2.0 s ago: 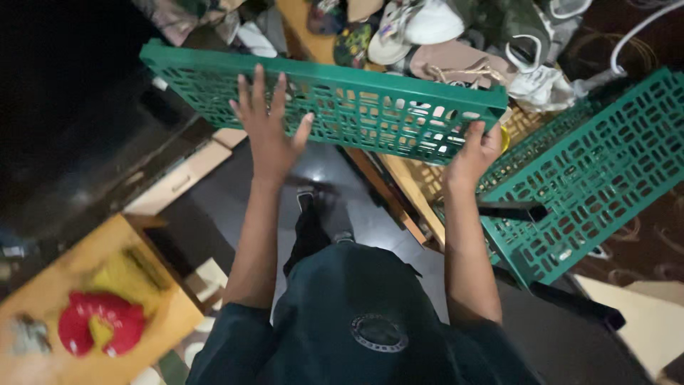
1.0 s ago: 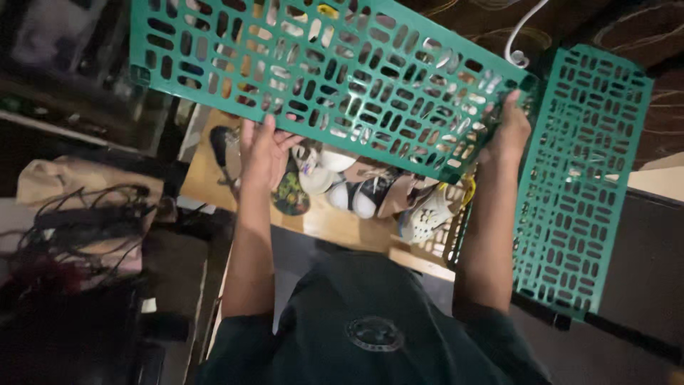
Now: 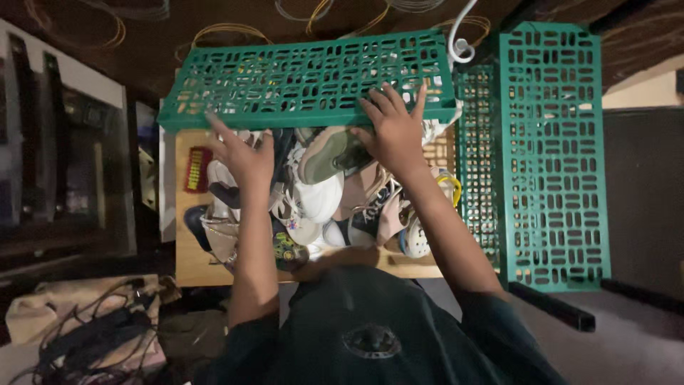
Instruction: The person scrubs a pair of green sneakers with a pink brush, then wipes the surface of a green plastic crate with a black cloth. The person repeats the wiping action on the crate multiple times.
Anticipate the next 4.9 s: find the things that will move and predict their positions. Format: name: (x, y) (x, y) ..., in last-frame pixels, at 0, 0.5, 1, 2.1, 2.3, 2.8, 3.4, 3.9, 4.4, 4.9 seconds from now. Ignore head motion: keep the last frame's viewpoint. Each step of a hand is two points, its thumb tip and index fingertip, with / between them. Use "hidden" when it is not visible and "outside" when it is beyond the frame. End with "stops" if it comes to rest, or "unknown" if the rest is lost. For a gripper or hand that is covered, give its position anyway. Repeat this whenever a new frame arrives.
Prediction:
black square tube: (550, 306) (550, 306) (550, 306) (540, 282) (538, 286) (540, 285) (488, 220) (434, 147) (442, 148) (429, 142)
left hand: (266, 134)/(210, 115) (340, 156)/(330, 119) (454, 234)/(470, 210) (556, 302)/(544, 281) (555, 304)/(548, 276) (560, 306)/(554, 281) (491, 239)/(503, 197) (437, 164)/(445, 135) (432, 152)/(446, 134) (544, 221)/(558, 204)
right hand: (352, 132)/(360, 99) (359, 183)/(372, 155) (474, 306)/(490, 297) (533, 264)/(547, 240) (526, 267)/(549, 243) (523, 258)/(541, 236) (516, 248)/(538, 233) (505, 232)/(528, 216) (508, 231)/(531, 218) (552, 259)/(575, 259)

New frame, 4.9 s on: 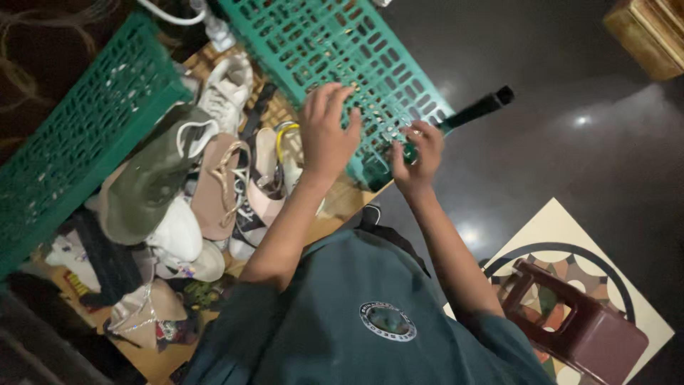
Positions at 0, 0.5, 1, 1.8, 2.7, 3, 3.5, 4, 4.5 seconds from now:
black square tube: (477, 110) (470, 108) (474, 105) (475, 106) (259, 110) (260, 116) (279, 110) stops
left hand: (355, 115)/(350, 91) (420, 132)/(422, 100) (418, 134)/(423, 104) (417, 135)/(422, 103) (259, 144)/(241, 129) (262, 142)/(247, 125) (297, 112)/(280, 92) (402, 103)/(397, 70) (432, 89)/(419, 52)
right hand: (395, 139)/(405, 126) (460, 89)/(460, 102) (464, 87)/(462, 107) (471, 77)/(479, 94) (326, 110)/(332, 68) (317, 96)/(319, 52) (320, 99)/(322, 50) (403, 102)/(421, 63) (437, 125)/(452, 95)

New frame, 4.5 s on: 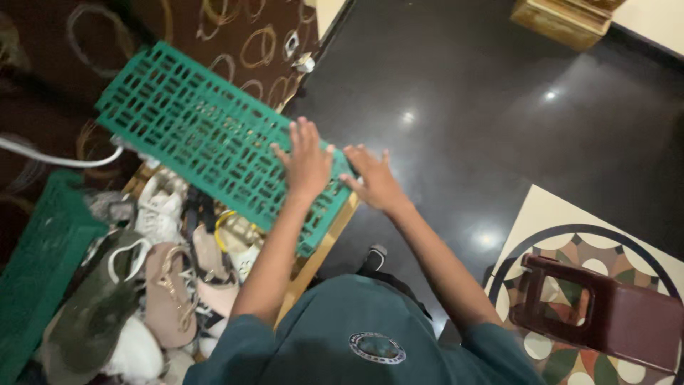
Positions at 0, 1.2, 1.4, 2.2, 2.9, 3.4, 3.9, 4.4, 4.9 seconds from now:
black square tube: (130, 21) hidden hidden hidden outside outside outside outside outside
left hand: (330, 148)/(308, 122) (266, 103)/(230, 99) (260, 102)/(226, 99) (251, 93)/(211, 93) (240, 78)/(202, 84) (230, 70)/(189, 72) (184, 47)/(139, 52) (182, 51)/(134, 52) (181, 51)/(133, 52)
right hand: (342, 179)/(347, 149) (304, 127)/(277, 98) (316, 101)/(287, 76) (253, 71)/(223, 53) (152, 55)/(135, 36) (146, 49)/(133, 36) (137, 40)/(118, 31) (130, 45)/(139, 41) (129, 46)/(137, 41)

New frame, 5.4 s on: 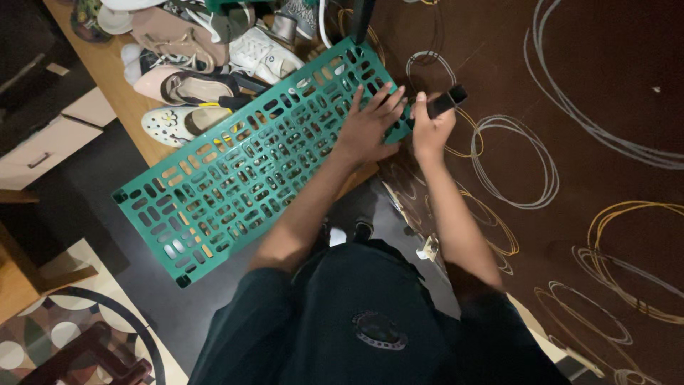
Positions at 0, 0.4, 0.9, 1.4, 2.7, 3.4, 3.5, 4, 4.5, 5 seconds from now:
black square tube: (438, 106) (439, 103) (442, 92) (297, 132) (173, 132) (204, 76) (211, 74) (222, 70) (233, 67) (233, 67)
left hand: (394, 149)/(402, 102) (395, 148)/(402, 100) (406, 143)/(397, 84) (311, 161)/(286, 137) (192, 164)/(169, 140) (207, 90)/(199, 61) (213, 87)/(203, 58) (263, 85)/(255, 58) (342, 38)/(336, 7) (380, 17)/(363, 16)
right hand: (420, 96)/(423, 108) (419, 96)/(424, 104) (424, 77)/(429, 81) (308, 147)/(310, 104) (264, 304)/(226, 292) (256, 110)/(280, 111) (252, 117)/(280, 115) (295, 80)/(300, 86) (341, 67)/(374, 25) (341, 75)/(365, 31)

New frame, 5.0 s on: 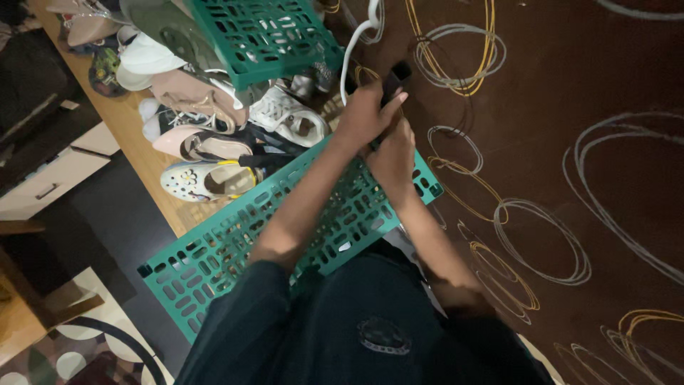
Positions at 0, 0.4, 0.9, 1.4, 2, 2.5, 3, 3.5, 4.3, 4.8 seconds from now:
black square tube: (389, 92) (390, 88) (395, 89) (432, 78) (274, 143) (242, 139) (237, 146) stops
left hand: (405, 95)/(387, 90) (407, 93)/(385, 92) (407, 96)/(386, 94) (431, 98)/(420, 71) (267, 167)/(265, 144) (232, 148)/(236, 129) (239, 177)/(226, 151) (203, 272)/(170, 253) (237, 332)/(201, 320) (238, 317)/(226, 315)
right hand: (362, 142)/(388, 103) (362, 137)/(379, 114) (362, 132)/(398, 96) (362, 134)/(378, 110) (353, 132)/(390, 103) (355, 132)/(391, 105) (291, 181)/(295, 140) (281, 190)/(278, 161) (237, 326)/(206, 289) (239, 325)/(206, 330)

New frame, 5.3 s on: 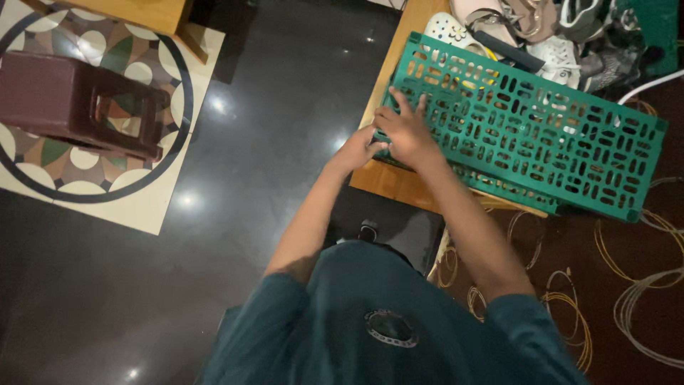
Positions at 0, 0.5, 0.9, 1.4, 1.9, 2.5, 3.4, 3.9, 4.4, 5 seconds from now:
left hand: (386, 148)/(384, 138) (385, 145)/(385, 134) (386, 139)/(384, 124) (387, 143)/(385, 125) (366, 140)/(381, 114) (370, 66)/(379, 41) (406, 75)/(417, 73) (402, 72)/(416, 73) (456, 61)/(485, 39) (475, 184)/(515, 156)
right hand: (386, 141)/(376, 124) (384, 127)/(380, 108) (385, 140)/(378, 117) (389, 138)/(379, 120) (364, 116)/(377, 81) (396, 57)/(419, 23) (411, 44)/(436, 34) (401, 36)/(435, 22) (453, 116)/(489, 135) (463, 210)/(502, 220)

